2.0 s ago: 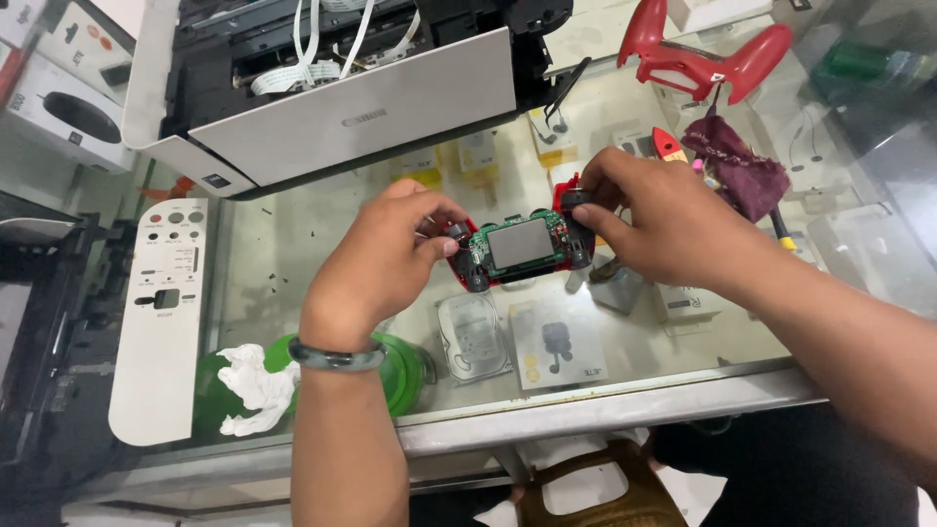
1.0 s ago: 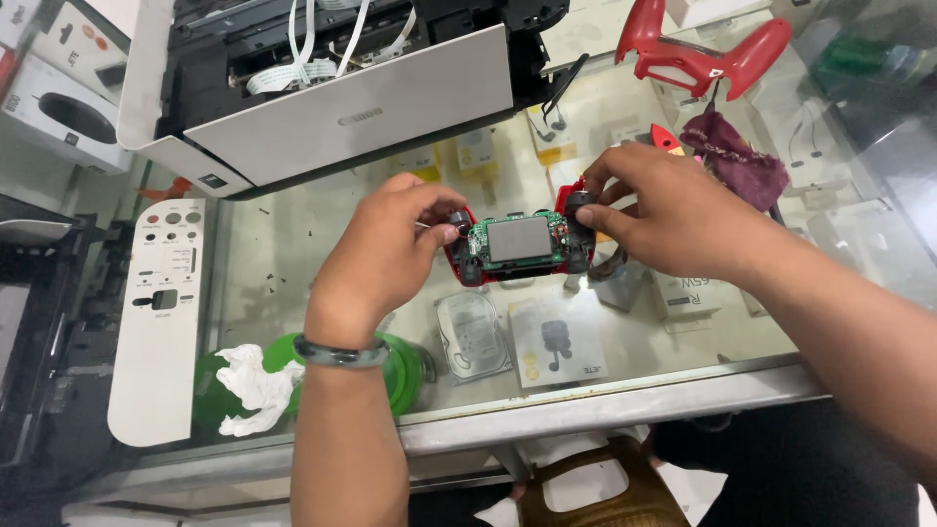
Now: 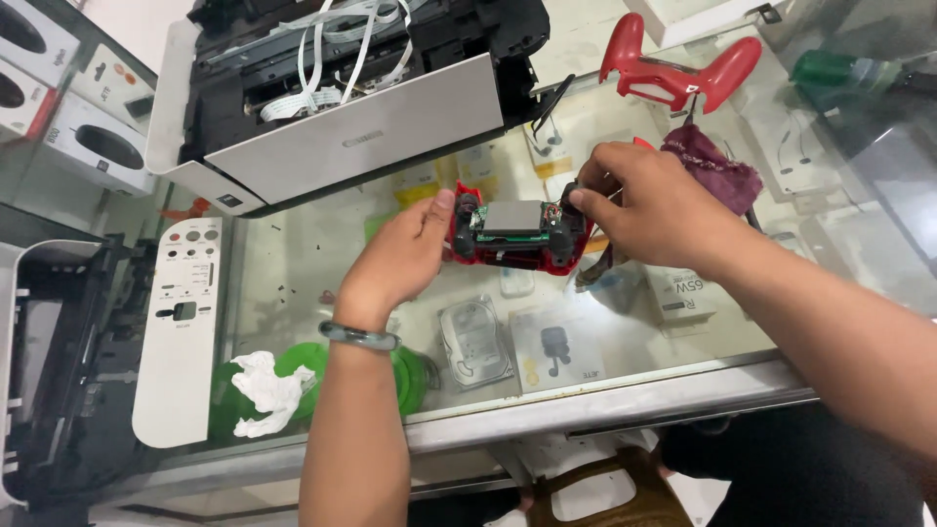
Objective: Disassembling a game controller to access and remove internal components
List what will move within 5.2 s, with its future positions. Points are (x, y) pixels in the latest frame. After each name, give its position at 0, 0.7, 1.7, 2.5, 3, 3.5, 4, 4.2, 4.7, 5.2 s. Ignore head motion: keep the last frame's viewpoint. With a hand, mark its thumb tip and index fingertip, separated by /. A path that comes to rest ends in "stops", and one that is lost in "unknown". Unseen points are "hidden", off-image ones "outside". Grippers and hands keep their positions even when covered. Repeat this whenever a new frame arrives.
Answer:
controller circuit board assembly with grey battery: (514, 221) (521, 200) (538, 134) (549, 126) (541, 132) (546, 110) (560, 101) (560, 103) (532, 138) (540, 208)
red controller front shell with button pads: (515, 253) (529, 245) (531, 242) (528, 240) (528, 240) (526, 243) (530, 239) (534, 236) (518, 227) (518, 227)
left hand: (449, 189)/(461, 216) (417, 167)/(433, 176) (510, 277)/(505, 245) (518, 254)/(504, 246) (517, 253)/(505, 254) (511, 252)/(503, 252) (501, 230)/(515, 229) (555, 247)/(560, 240) (697, 432)/(730, 287) (494, 258)/(511, 168)
right hand: (583, 198)/(586, 195) (604, 169)/(604, 165) (627, 116)/(640, 116) (633, 119)/(651, 122) (646, 116)/(652, 124) (646, 106)/(650, 115) (667, 98)/(679, 104) (662, 121)/(679, 136) (620, 140)/(638, 148) (628, 138)/(633, 142)

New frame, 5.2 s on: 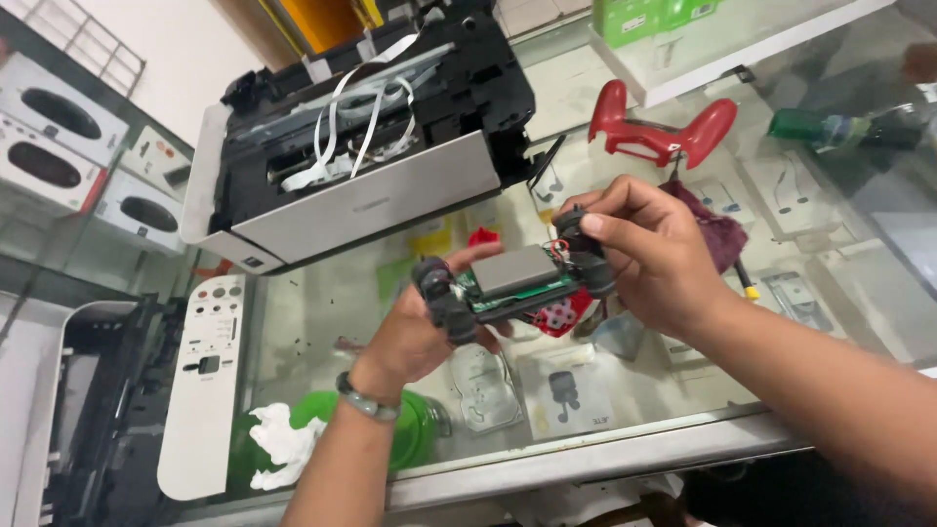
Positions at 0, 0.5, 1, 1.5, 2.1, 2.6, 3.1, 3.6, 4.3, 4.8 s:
controller circuit board assembly with grey battery: (515, 277) (516, 353) (509, 352) (487, 318) (487, 315) (512, 294) (512, 280) (513, 283) (392, 250) (420, 273)
red controller front shell with button pads: (536, 302) (536, 302) (536, 302) (536, 302) (536, 302) (536, 302) (536, 302) (536, 302) (536, 302) (512, 305)
left hand: (474, 321)/(493, 239) (498, 358)/(542, 321) (478, 368)/(527, 318) (459, 340)/(493, 259) (472, 337)/(501, 275) (510, 332)/(484, 294) (501, 310)/(492, 301) (492, 303)/(467, 282) (387, 264)/(374, 218) (401, 277)/(432, 254)
right hand: (587, 219)/(594, 221) (538, 277)/(554, 285) (562, 252)/(546, 261) (560, 297)/(546, 275) (522, 346)/(512, 324) (523, 317)/(531, 288) (526, 296)/(533, 287) (527, 294)/(540, 278) (532, 268)/(508, 256) (514, 308)/(502, 298)

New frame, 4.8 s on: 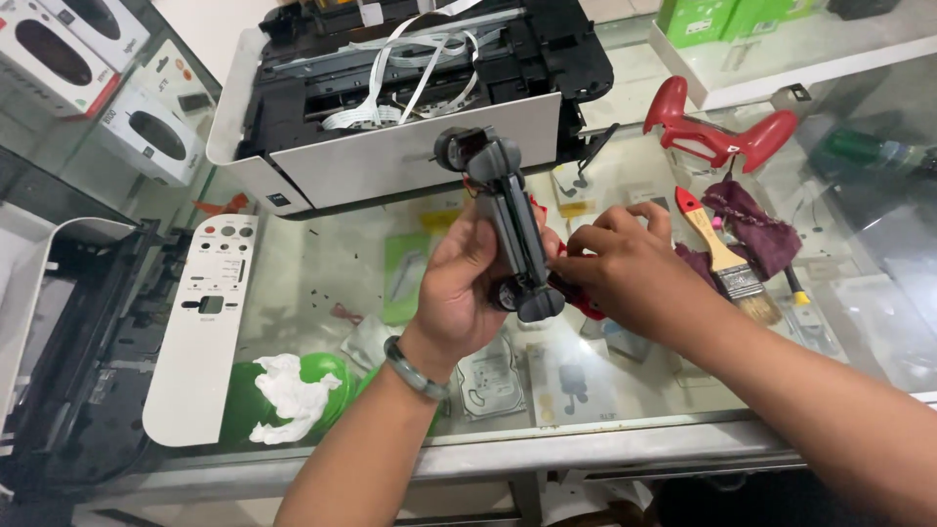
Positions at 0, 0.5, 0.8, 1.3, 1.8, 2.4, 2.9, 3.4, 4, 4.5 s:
controller circuit board assembly with grey battery: (505, 224) (516, 258) (516, 247) (529, 240) (583, 248) (581, 245) (592, 228) (606, 232) stops
red controller front shell with button pads: (571, 278) (572, 328) (584, 305) (544, 316) (597, 278) stops
left hand: (487, 225)/(518, 205) (498, 250)/(545, 235) (495, 239)/(538, 219) (508, 234)/(540, 206) (577, 246)/(566, 219) (585, 266)/(563, 219) (581, 255)/(584, 265) (649, 335)/(653, 338) (589, 255)/(574, 207) (570, 243)/(569, 220)
right hand: (571, 282)/(559, 271) (563, 329)/(561, 325) (546, 358)/(562, 333) (590, 324)/(573, 312) (599, 281)/(592, 237) (592, 261)/(594, 252) (622, 258)/(625, 262) (636, 246)/(592, 261) (609, 247)/(584, 257) (625, 243)/(587, 243)

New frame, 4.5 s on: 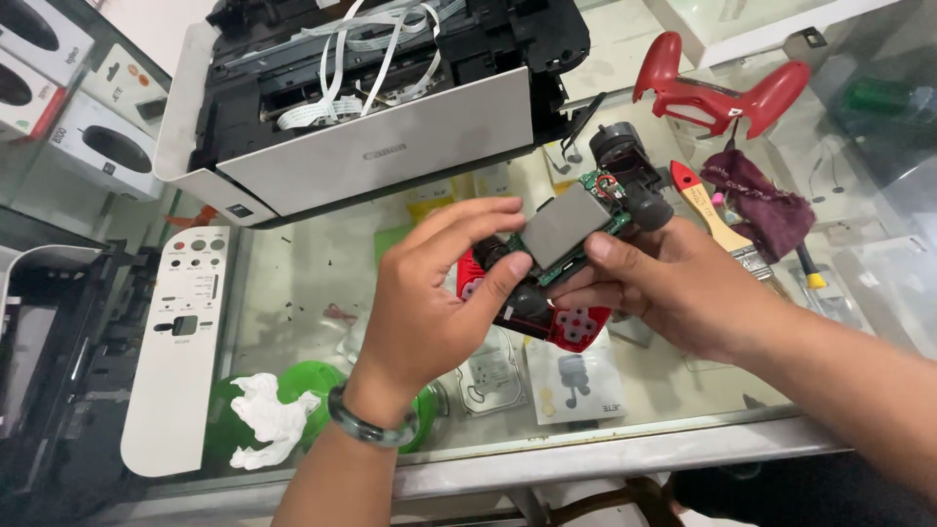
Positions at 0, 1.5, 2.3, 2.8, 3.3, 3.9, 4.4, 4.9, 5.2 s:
controller circuit board assembly with grey battery: (567, 228) (672, 127) (649, 155) stops
left hand: (523, 256)/(523, 228) (525, 293)/(522, 293) (507, 301)/(518, 297) (508, 299)/(517, 293) (516, 297)/(511, 303) (503, 310)/(509, 306) (504, 307)/(535, 294) (500, 306)/(521, 307) (506, 314)/(528, 297)
right hand: (595, 244)/(559, 242) (697, 171)/(660, 142) (681, 195)/(637, 166) (680, 196)/(639, 171) (681, 200)/(638, 172) (677, 202)/(633, 172) (681, 202)/(637, 177) (678, 204)/(641, 193) (682, 198)/(638, 179)

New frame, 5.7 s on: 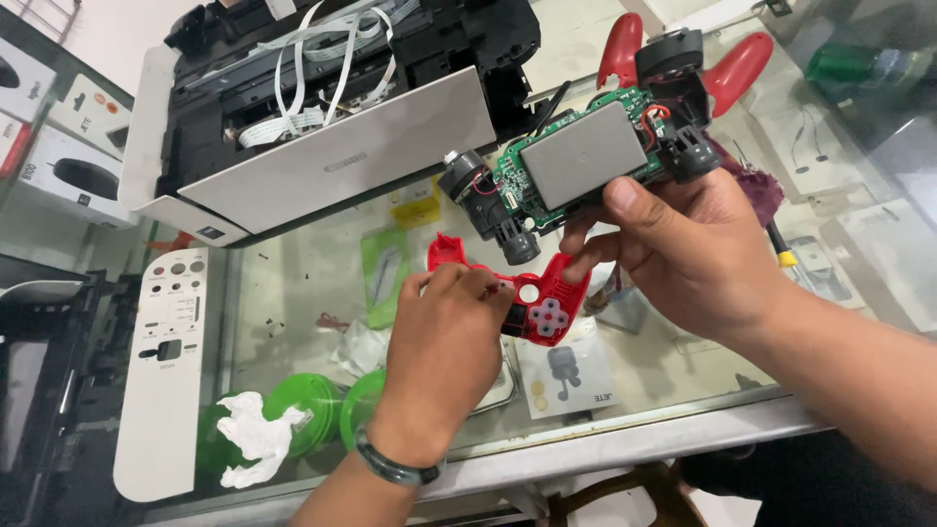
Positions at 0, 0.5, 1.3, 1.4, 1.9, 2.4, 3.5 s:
controller circuit board assembly with grey battery: (586, 155) (528, 214) (506, 258) (505, 258) (518, 248) (524, 249) (526, 264)
red controller front shell with button pads: (512, 299) (485, 312) stops
left hand: (484, 318)/(504, 298) (387, 241)/(389, 207) (501, 293)/(472, 241) (501, 294)/(470, 245) (517, 304)/(474, 245) (486, 307)/(478, 275) (507, 297)/(491, 254)
right hand: (618, 194)/(578, 187) (552, 235)/(536, 234) (540, 282)/(534, 287) (541, 284)/(536, 287) (555, 265)/(536, 275) (567, 266)/(539, 274) (554, 288)/(560, 295)

